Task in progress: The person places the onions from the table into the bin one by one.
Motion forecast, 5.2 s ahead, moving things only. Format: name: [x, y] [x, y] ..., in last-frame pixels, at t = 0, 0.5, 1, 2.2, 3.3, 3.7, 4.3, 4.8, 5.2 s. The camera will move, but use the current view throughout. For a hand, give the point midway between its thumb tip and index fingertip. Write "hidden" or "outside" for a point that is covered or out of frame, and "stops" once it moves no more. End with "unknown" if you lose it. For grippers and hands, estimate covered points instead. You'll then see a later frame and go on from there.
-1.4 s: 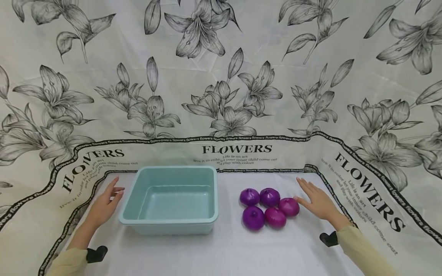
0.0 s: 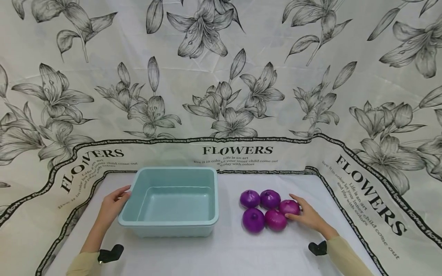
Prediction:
magenta-red onion: [289, 209] [290, 208] [288, 208] [291, 204] [294, 200] [284, 198] [259, 200] [245, 195] [232, 193]
right hand: [294, 203] [292, 206] [290, 208] [293, 204] [297, 200] [287, 197] [262, 198] [247, 195] [234, 193]

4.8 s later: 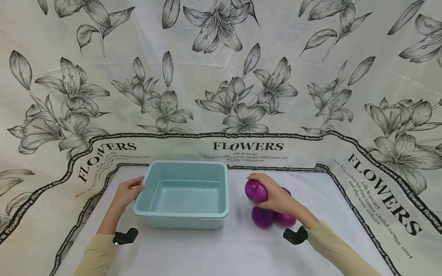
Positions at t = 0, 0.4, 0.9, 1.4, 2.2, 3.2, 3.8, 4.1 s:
magenta-red onion: [256, 191] [243, 188] [225, 184] [208, 185] [183, 181] [173, 185] [176, 190] [177, 193]
right hand: [258, 191] [245, 188] [228, 187] [211, 187] [188, 183] [180, 187] [183, 191] [183, 194]

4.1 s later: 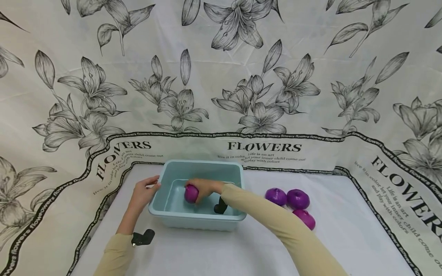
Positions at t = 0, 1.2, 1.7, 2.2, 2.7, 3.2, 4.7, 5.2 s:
right hand: [198, 195] [200, 200] [202, 192] [199, 183] [199, 178] [214, 175] [260, 187] [286, 197]

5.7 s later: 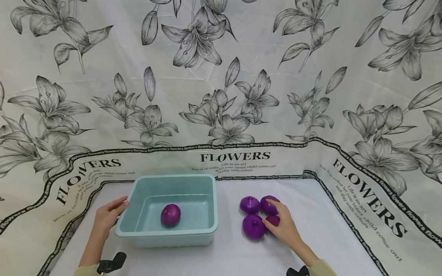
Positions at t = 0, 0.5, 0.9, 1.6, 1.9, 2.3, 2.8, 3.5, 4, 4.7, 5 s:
right hand: [272, 209] [277, 215] [277, 218] [273, 222] [274, 224] [276, 224] [278, 224] [279, 224] [279, 223] [278, 220] [276, 214]

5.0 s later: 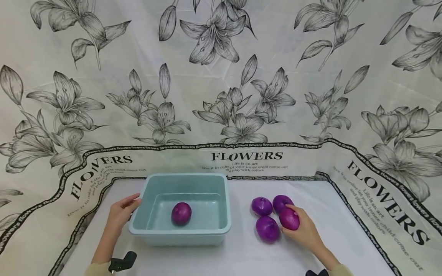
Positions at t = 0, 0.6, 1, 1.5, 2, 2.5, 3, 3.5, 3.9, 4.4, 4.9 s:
magenta-red onion: [289, 219] [272, 210] [259, 206] [243, 197] [223, 190] [202, 195] [192, 199] [189, 199] [190, 201] [191, 202] [190, 206]
right hand: [289, 216] [272, 206] [258, 204] [242, 195] [223, 189] [204, 198] [196, 203] [195, 204] [196, 205] [199, 205] [197, 208]

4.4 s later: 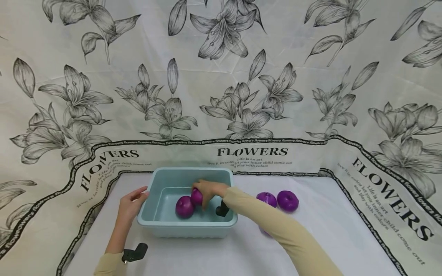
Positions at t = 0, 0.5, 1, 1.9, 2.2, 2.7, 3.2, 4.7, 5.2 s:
magenta-red onion: [198, 196] [196, 200] [197, 203] [206, 200] stops
right hand: [205, 200] [203, 202] [204, 205] [206, 194] [211, 187] [225, 185] [240, 189] [278, 210] [278, 214]

